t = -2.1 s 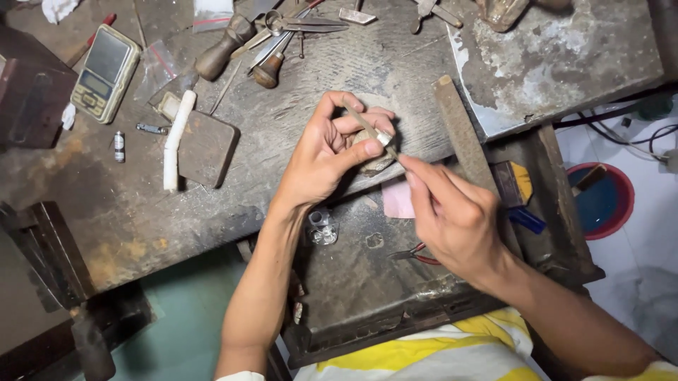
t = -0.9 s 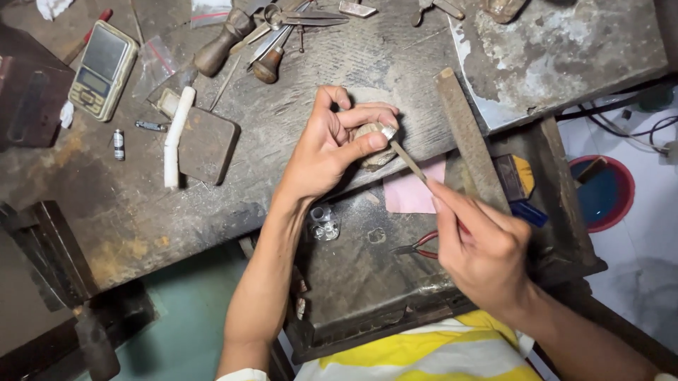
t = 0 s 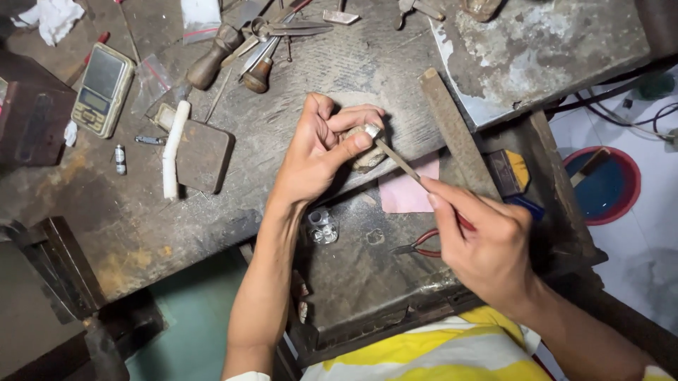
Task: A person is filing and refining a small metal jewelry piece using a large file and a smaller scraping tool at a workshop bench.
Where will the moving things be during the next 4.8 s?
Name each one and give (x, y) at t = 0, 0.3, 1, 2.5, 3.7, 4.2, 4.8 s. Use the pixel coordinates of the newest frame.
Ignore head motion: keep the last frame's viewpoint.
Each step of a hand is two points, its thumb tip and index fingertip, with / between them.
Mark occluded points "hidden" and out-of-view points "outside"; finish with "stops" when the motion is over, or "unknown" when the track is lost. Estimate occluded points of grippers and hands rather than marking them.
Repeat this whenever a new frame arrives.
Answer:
red-handled needle file: (405, 166) (366, 125) (409, 171) (411, 173) (368, 128) (367, 125) (378, 138)
left hand: (370, 137)/(333, 116) (370, 139)/(336, 117) (368, 136)/(326, 125) (367, 134)/(327, 124) (369, 137)/(357, 113) (371, 137)/(358, 113) (367, 137)/(340, 126)
right hand: (439, 196)/(423, 190) (396, 146)/(381, 144) (440, 198)/(430, 185) (437, 203)/(428, 188) (397, 149)/(388, 138) (395, 149)/(388, 137) (405, 164)/(394, 149)

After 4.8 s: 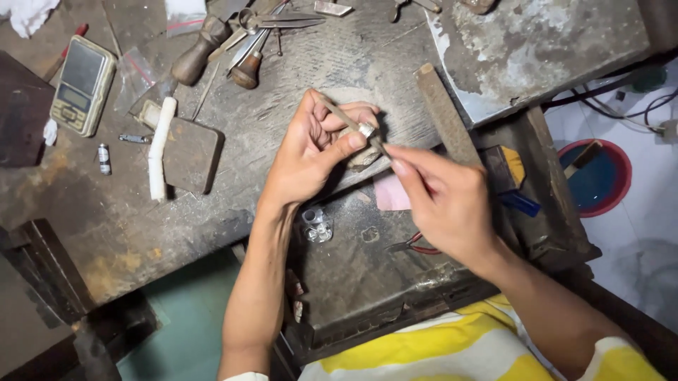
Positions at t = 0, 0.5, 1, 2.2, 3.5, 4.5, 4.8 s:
red-handled needle file: (372, 139) (376, 139) (380, 147) (379, 143) (396, 150) (370, 125) (397, 159)
left hand: (360, 138)/(332, 126) (362, 137)/(332, 125) (360, 137)/(323, 128) (360, 136)/(320, 126) (363, 135)/(343, 84) (363, 132)/(335, 105) (366, 133)/(343, 108)
right hand: (399, 165)/(389, 150) (407, 161)/(395, 147) (410, 176)/(400, 156) (405, 170)/(396, 153) (436, 174)/(418, 162) (395, 152)/(385, 138) (432, 188)/(415, 177)

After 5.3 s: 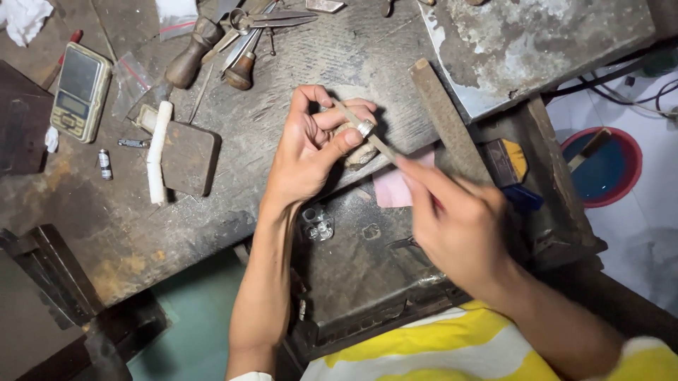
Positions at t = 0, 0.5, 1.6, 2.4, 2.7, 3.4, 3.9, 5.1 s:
red-handled needle file: (381, 147) (375, 140) (363, 132) (369, 140) (398, 175) (354, 124) (359, 126) (403, 172)
left hand: (357, 133)/(333, 112) (358, 133)/(328, 118) (353, 134)/(315, 126) (355, 137)/(317, 126) (353, 136)/(312, 126) (353, 131)/(322, 118) (351, 131)/(317, 126) (356, 131)/(319, 127)
right hand: (416, 172)/(400, 160) (405, 161)/(393, 150) (391, 160)/(379, 146) (395, 164)/(385, 152) (427, 204)/(415, 187) (387, 151)/(374, 138) (391, 154)/(379, 139) (431, 205)/(422, 188)

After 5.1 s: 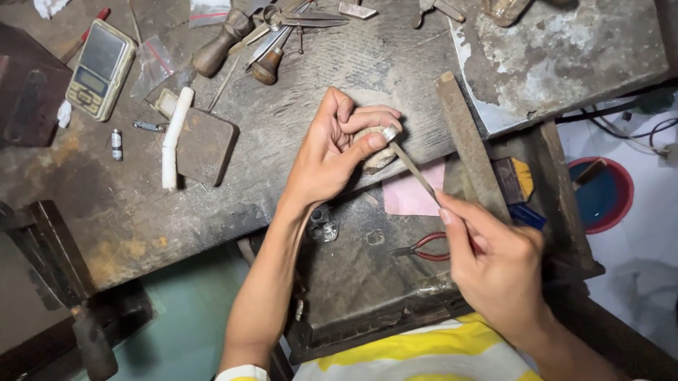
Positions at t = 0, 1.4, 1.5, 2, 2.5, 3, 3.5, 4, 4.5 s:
red-handled needle file: (422, 180) (420, 180) (403, 150) (397, 141) (389, 130) (393, 136) (404, 143) (402, 148) (418, 172)
left hand: (381, 135)/(345, 128) (381, 134)/(349, 127) (382, 133)/(348, 127) (381, 133)/(349, 129) (380, 133)/(347, 129) (379, 132)/(348, 128) (387, 134)/(382, 87) (387, 137)/(393, 124) (386, 139)/(367, 97)
right hand: (447, 214)/(439, 197) (444, 214)/(436, 197) (429, 180)/(419, 165) (421, 167)/(412, 151) (416, 160)/(405, 143) (418, 162)/(407, 146) (437, 171)/(420, 155) (429, 172)/(422, 151) (450, 203)/(439, 187)

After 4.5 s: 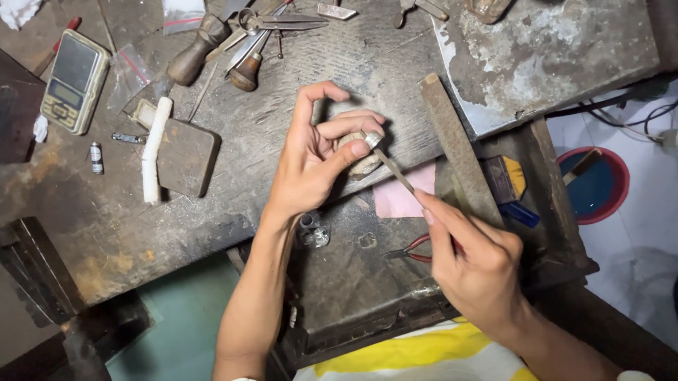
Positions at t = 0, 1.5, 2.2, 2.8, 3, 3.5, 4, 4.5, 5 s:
red-handled needle file: (402, 178) (376, 144) (395, 175) (404, 179) (372, 137) (370, 135) (378, 152) (387, 166) (404, 189)
left hand: (366, 145)/(345, 102) (362, 141)/(322, 126) (365, 142)/(320, 132) stops
right hand: (435, 209)/(423, 193) (403, 170)/(393, 155) (425, 206)/(413, 191) (434, 204)/(421, 193) (400, 166)/(391, 154) (397, 162)/(388, 150) (404, 181)/(394, 166) (412, 200)/(399, 183) (426, 221)/(417, 211)

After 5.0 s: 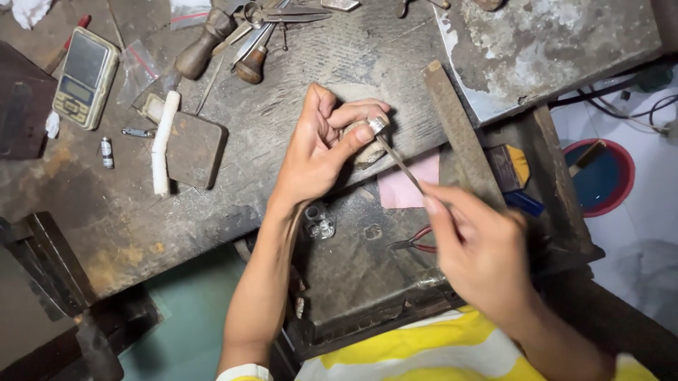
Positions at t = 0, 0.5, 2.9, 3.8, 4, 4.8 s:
red-handled needle file: (408, 174) (414, 179) (396, 150) (377, 126) (395, 152) (367, 121)
left hand: (368, 128)/(330, 122) (366, 129)/(328, 124) (367, 129)/(378, 106) (376, 128)/(384, 111) (370, 127)/(379, 110) (372, 129)/(379, 115)
right hand: (431, 204)/(421, 195) (440, 213)/(430, 196) (556, 241)/(526, 201) (408, 151)/(390, 145) (421, 184)/(408, 173) (394, 143)/(379, 141)

